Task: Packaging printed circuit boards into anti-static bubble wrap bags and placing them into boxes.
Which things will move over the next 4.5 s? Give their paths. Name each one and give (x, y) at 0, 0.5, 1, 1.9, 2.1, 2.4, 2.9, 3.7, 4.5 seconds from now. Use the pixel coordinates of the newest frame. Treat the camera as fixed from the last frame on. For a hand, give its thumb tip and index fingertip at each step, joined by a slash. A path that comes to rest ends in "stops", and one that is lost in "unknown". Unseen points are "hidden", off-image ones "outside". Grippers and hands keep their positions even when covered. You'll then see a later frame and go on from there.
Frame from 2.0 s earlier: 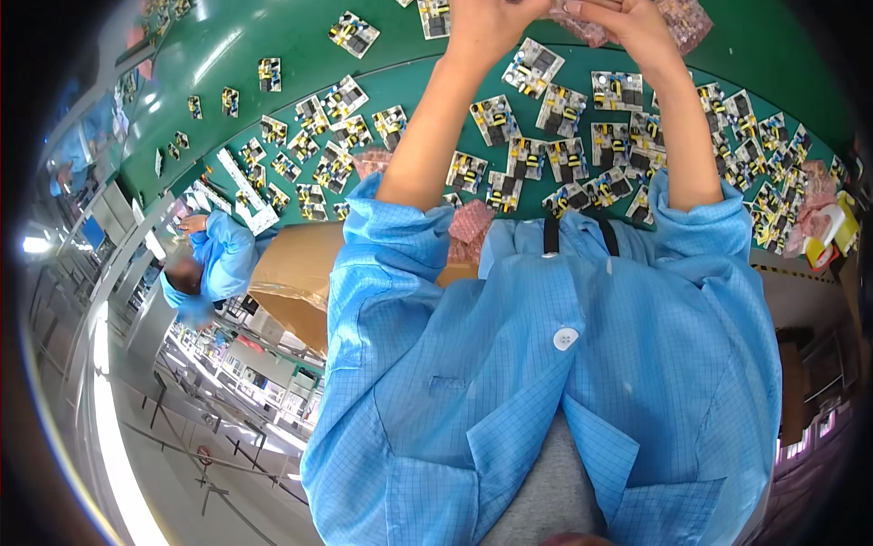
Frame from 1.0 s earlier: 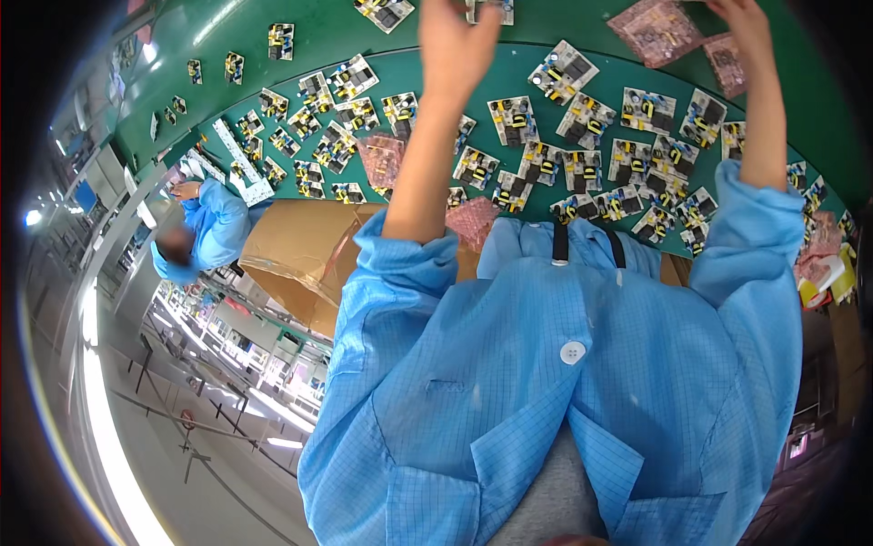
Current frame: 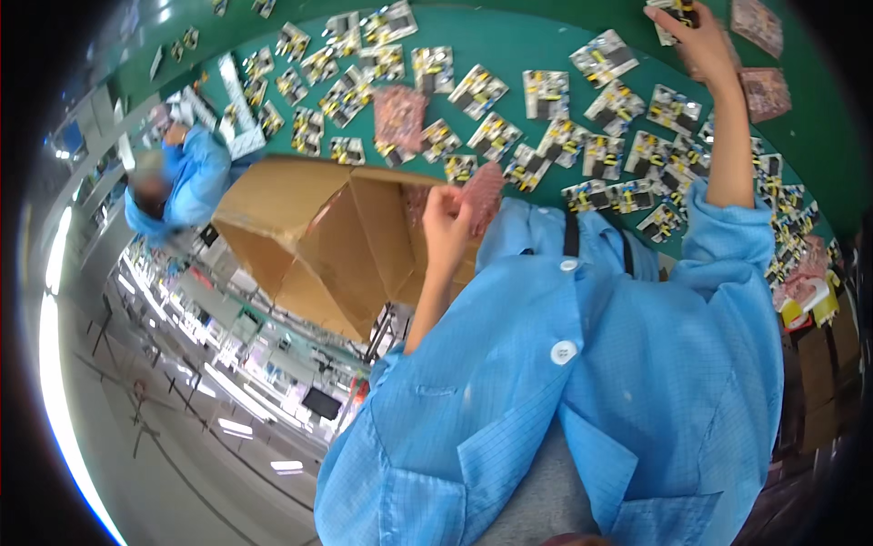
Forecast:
pink bubble bag: (480, 195) (598, 10) (595, 3) (635, 6) (648, 23) (660, 32) (675, 38) (653, 50) (646, 72)
circuit board with yellow parts: (672, 16) (702, 1) (705, 8) (731, 39) (729, 38) (722, 45) (715, 41) (700, 81) hidden
left hand: (468, 198)/(458, 194) outside outside (670, 37)/(666, 24) (657, 24)/(656, 18) (657, 25)/(658, 19) (663, 21)/(668, 15) (657, 49)/(661, 37) (641, 70)/(650, 51)
right hand: (642, 4)/outside outside (699, 10)/(699, 3) (728, 61)/(728, 50) (722, 56)/(724, 41) (717, 66)/(716, 53) (715, 63)/(711, 53) (685, 64)/(686, 53) (662, 86)/(655, 63)

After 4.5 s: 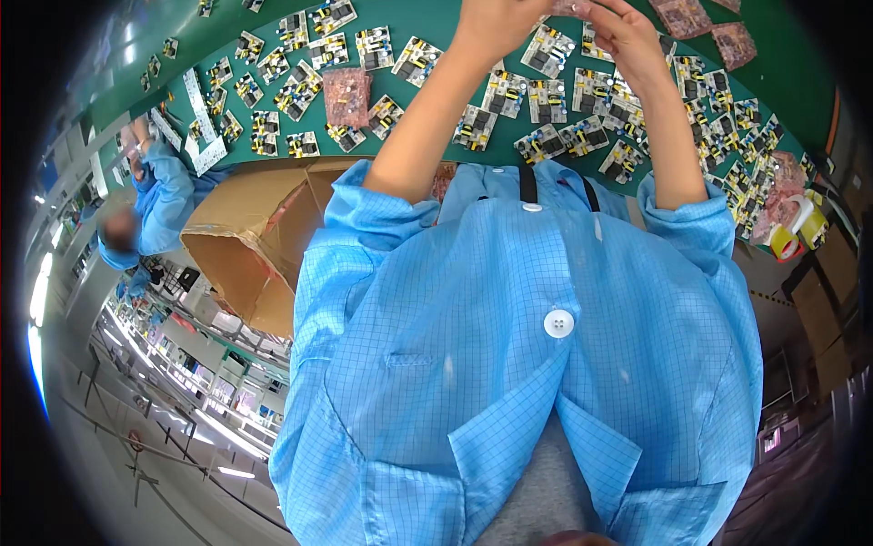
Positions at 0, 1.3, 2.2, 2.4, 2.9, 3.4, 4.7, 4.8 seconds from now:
circuit board in pink bubble bag: (346, 97) (348, 99) (326, 97) (427, 25) outside (691, 1) outside outside
circuit board in pink bubble bag: (681, 16) (681, 16) (681, 16) (681, 16) (681, 16) (725, 41) (675, 1) (678, 5)
circuit board in pink bubble bag: (734, 45) (734, 45) (734, 45) (734, 45) (734, 45) (777, 57) (746, 28) (739, 27)
circuit board in pink bubble bag: (727, 4) (727, 4) (727, 4) (727, 4) (727, 4) (727, 4) (742, 32) (735, 31)
pink bubble bag: (570, 7) hidden (684, 3) (684, 3) (684, 3) (684, 20) outside (641, 4)
circuit board with yellow parts: hidden outside (744, 75) (778, 97) (771, 47) hidden (789, 52) (789, 52)
left hand: outside (368, 118)/(335, 114) (352, 101)/(339, 90) (454, 48)/(432, 19) (706, 5)/outside (710, 12)/outside outside outside
right hand: (583, 7)/outside outside (738, 73)/(737, 73) (770, 88)/(770, 97) (770, 47)/(781, 58) (759, 64)/(753, 65) (712, 22)/(739, 64) (711, 27)/(738, 57)

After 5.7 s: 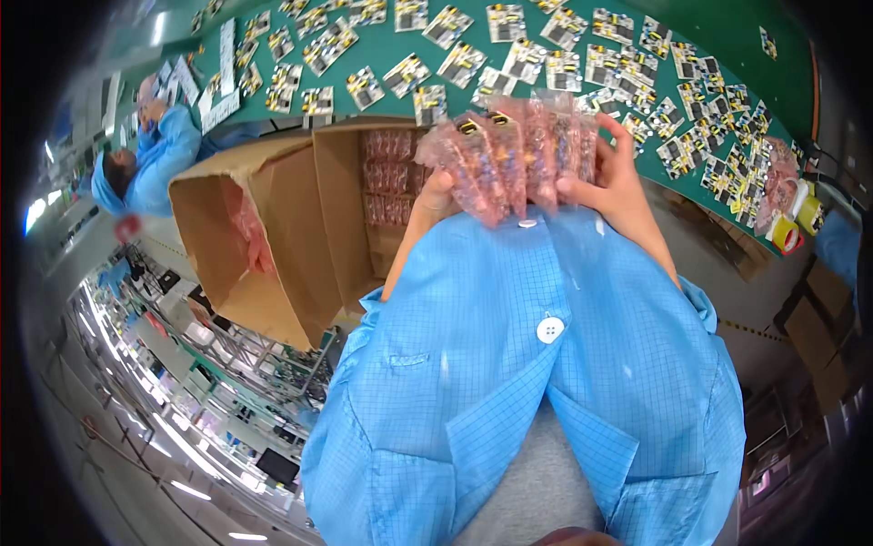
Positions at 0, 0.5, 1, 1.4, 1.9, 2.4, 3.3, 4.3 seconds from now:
circuit board in pink bubble bag: (461, 167) (415, 295) (413, 315) (411, 321) (389, 295) (378, 236) stops
circuit board in pink bubble bag: (535, 153) (466, 283) (454, 302) (448, 307) (413, 281) (399, 237) stops
circuit board in pink bubble bag: (559, 153) (464, 304) (441, 325) (433, 324) (418, 280) (403, 239) stops
circuit board in pink bubble bag: (581, 145) (497, 275) (469, 295) (457, 300) (432, 276) (416, 245) (423, 255) (515, 266)
pink bubble bag: (502, 161) (444, 288) (437, 307) (434, 312) (402, 287) (389, 237) stops
left hand: (447, 176)/(488, 126) (419, 310)/(453, 248) (434, 329)/(427, 270) (433, 322)/(430, 272) (396, 283)/(393, 272) (386, 238)/(374, 227) (405, 248)/(386, 236) (426, 239)/(411, 229)
right hand: (563, 173)/(587, 117) (489, 303)/(485, 234) (473, 316)/(468, 253) (460, 322)/(462, 268) (410, 277)/(418, 261) (399, 239)/(415, 228) (404, 249)/(421, 238) (514, 253)/(513, 244)

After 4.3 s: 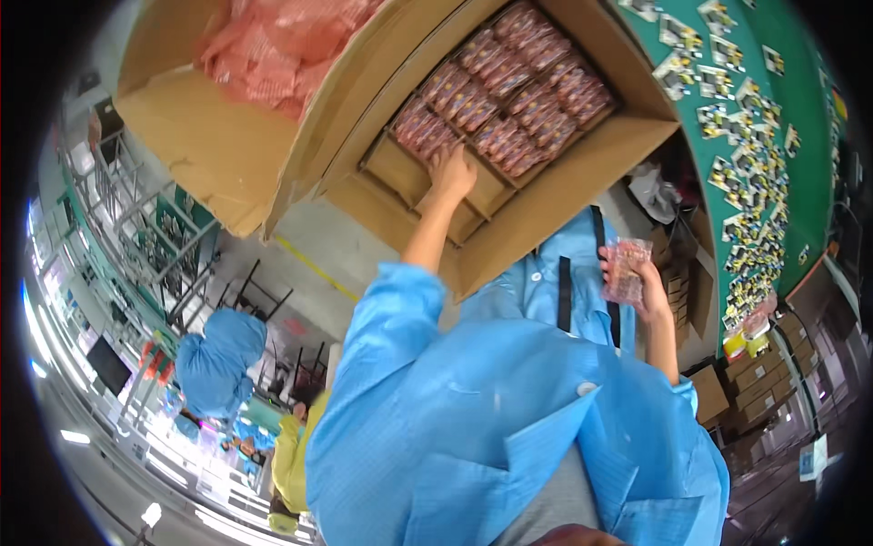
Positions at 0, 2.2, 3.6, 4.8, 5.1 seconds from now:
circuit board in pink bubble bag: (626, 269) (751, 63) stops
circuit board with yellow parts: (803, 255) (795, 248) hidden (774, 245) (788, 248)
bunch of pink bubble bags: hidden hidden (330, 26) outside hidden
left hand: (467, 164)/(457, 141) (723, 40)/(736, 20) (361, 2)/(301, 5) outside unknown
right hand: (635, 256)/(615, 242) (790, 253)/(786, 246) (806, 240)/(793, 223) (774, 261)/(761, 235) (783, 267)/(765, 233)

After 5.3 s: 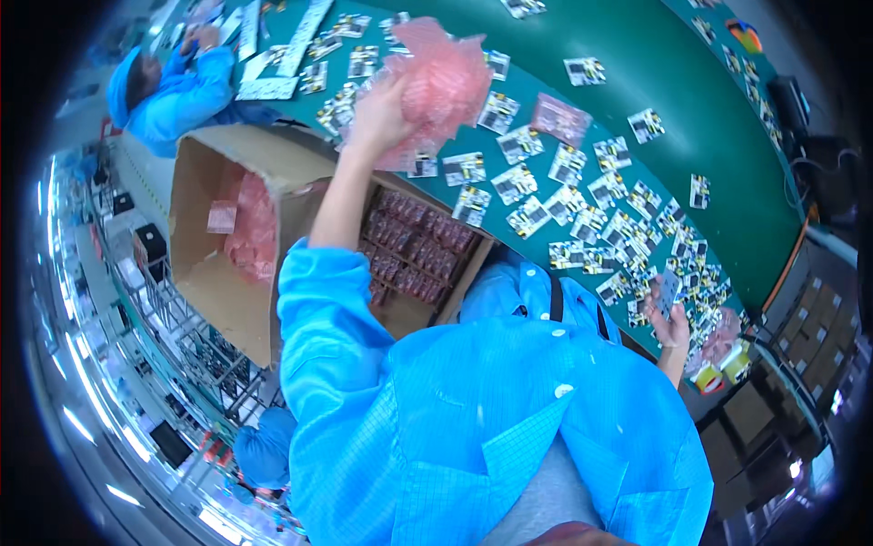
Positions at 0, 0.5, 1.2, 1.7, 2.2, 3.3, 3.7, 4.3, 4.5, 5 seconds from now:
circuit board with yellow parts: (667, 292) (724, 222) (716, 192) (737, 182) stops
bunch of pink bubble bags: (430, 90) (448, 115) (449, 98) stops
pink bubble bag: hidden hidden (648, 46) (688, 115) (663, 61) (668, 77) (665, 76) (665, 81) (670, 80) (682, 113)
circuit board with yellow parts: hidden hidden (700, 150) (700, 150) (711, 113) (701, 108) (706, 112) (702, 96) (701, 102) (690, 131)
left hand: (416, 117)/(410, 74) (464, 152)/(458, 102) (642, 83)/(656, 83) (683, 115)/(685, 111) (650, 64)/(660, 66) (666, 73)/(667, 68) (674, 87)/(674, 80) (673, 89)/(674, 85) (678, 90)/(680, 85) (686, 119)/(694, 115)
right hand: (676, 307)/(659, 276) (716, 231)/(710, 223) (691, 171)/(721, 165) (694, 196)/(717, 187) (698, 114)/(709, 111) (693, 120)/(705, 115) (697, 119)/(704, 121) (706, 113)/(711, 102) (709, 118)/(710, 104) (698, 145)/(696, 140)

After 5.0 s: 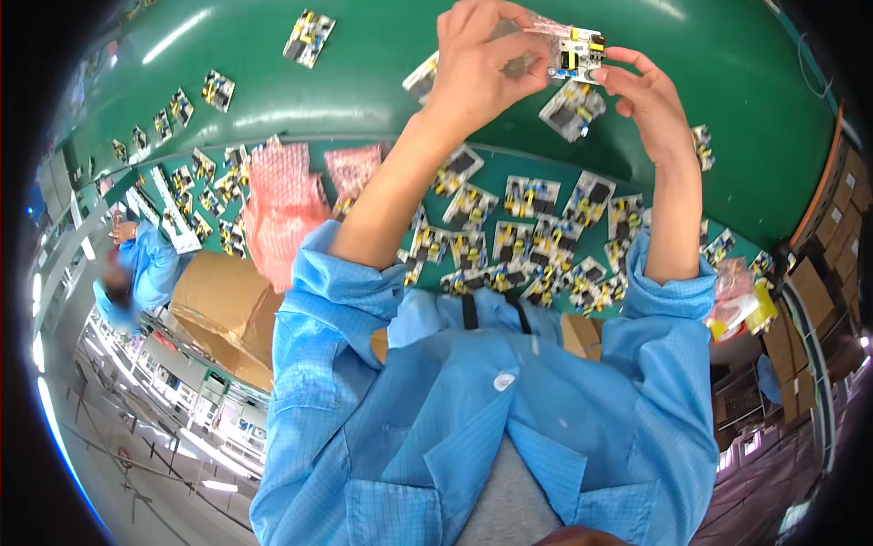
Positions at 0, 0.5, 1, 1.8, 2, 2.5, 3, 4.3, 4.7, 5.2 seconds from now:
circuit board with yellow parts: (701, 147) (701, 147) (701, 147) (701, 147) (701, 147) (701, 147) (718, 145) (685, 92) (694, 90) (664, 73)
pink bubble bag: (525, 46) (438, 248) (415, 297) (394, 290) (382, 225) (362, 136) (359, 171) (359, 171) (359, 171) hidden
circuit board with yellow parts: (573, 55) (491, 229) (439, 312) (397, 296) (384, 229) (363, 137) (359, 171) (359, 171) (359, 171) hidden
pink bubble bag: hidden hidden hidden hidden hidden hidden hidden (277, 167) (334, 51) outside
left hand: (540, 50)/(544, 44) (450, 253)/(442, 262) (420, 314)/(416, 320) (373, 304)/(380, 279) (373, 236)/(375, 212) (343, 143)/(321, 130) (299, 209)/(270, 191) (301, 168)/(292, 170) (372, 65)/(372, 57) (584, 10)/outside
right hand: (597, 75)/(599, 56) (500, 247)/(522, 229) (447, 314)/(464, 299) (417, 316)/(420, 287) (444, 316)/(440, 288) (660, 257)/(662, 239) (704, 152)/(731, 150) (676, 92)/(693, 72) (697, 80)/(705, 81) (678, 83)/(679, 69)

